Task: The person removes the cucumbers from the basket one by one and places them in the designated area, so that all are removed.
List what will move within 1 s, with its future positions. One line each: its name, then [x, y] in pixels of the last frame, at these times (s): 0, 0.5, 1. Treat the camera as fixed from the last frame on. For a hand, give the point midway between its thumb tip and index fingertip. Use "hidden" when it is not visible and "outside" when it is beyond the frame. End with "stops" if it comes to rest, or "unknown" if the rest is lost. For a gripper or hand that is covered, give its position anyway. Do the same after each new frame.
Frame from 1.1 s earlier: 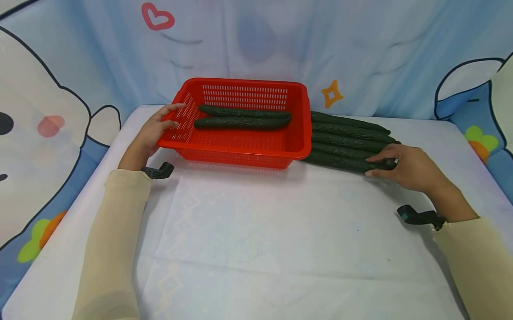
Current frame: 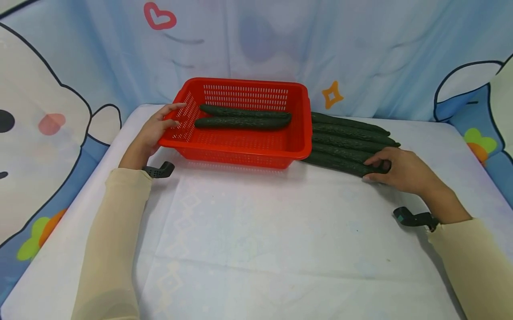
right hand: [377, 171] [374, 162] [345, 142]

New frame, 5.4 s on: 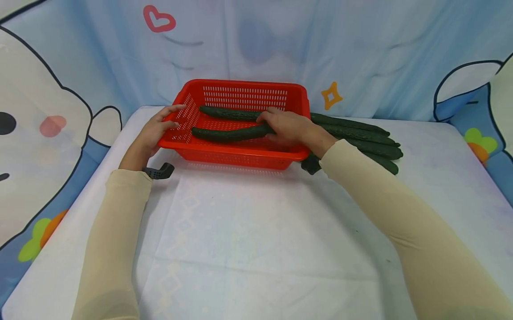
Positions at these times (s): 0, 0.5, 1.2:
dark green cucumber: [240, 135] [241, 134] [242, 123]

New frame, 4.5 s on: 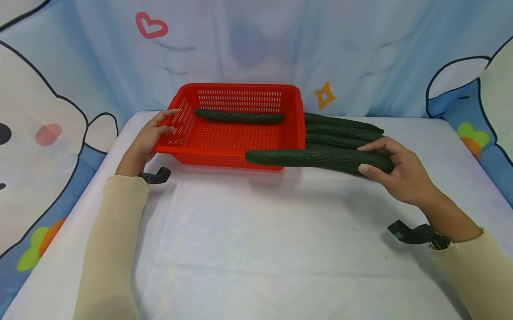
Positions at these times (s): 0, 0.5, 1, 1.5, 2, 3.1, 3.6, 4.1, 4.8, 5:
dark green cucumber: [320, 158] [334, 163] [356, 162] [350, 161] [348, 169] [345, 177] stops
right hand: [369, 161] [380, 161] [400, 160] [392, 160] [389, 171] [384, 184] [383, 183] [384, 181] [383, 179] [379, 175]

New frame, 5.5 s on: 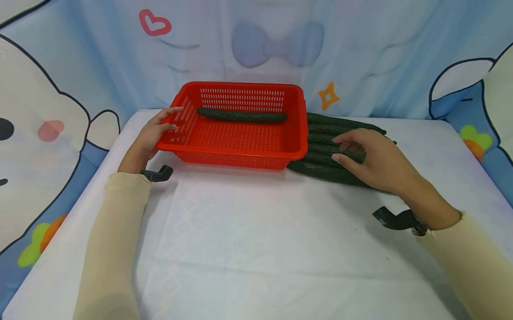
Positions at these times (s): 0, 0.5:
right hand: [346, 152] [300, 126]

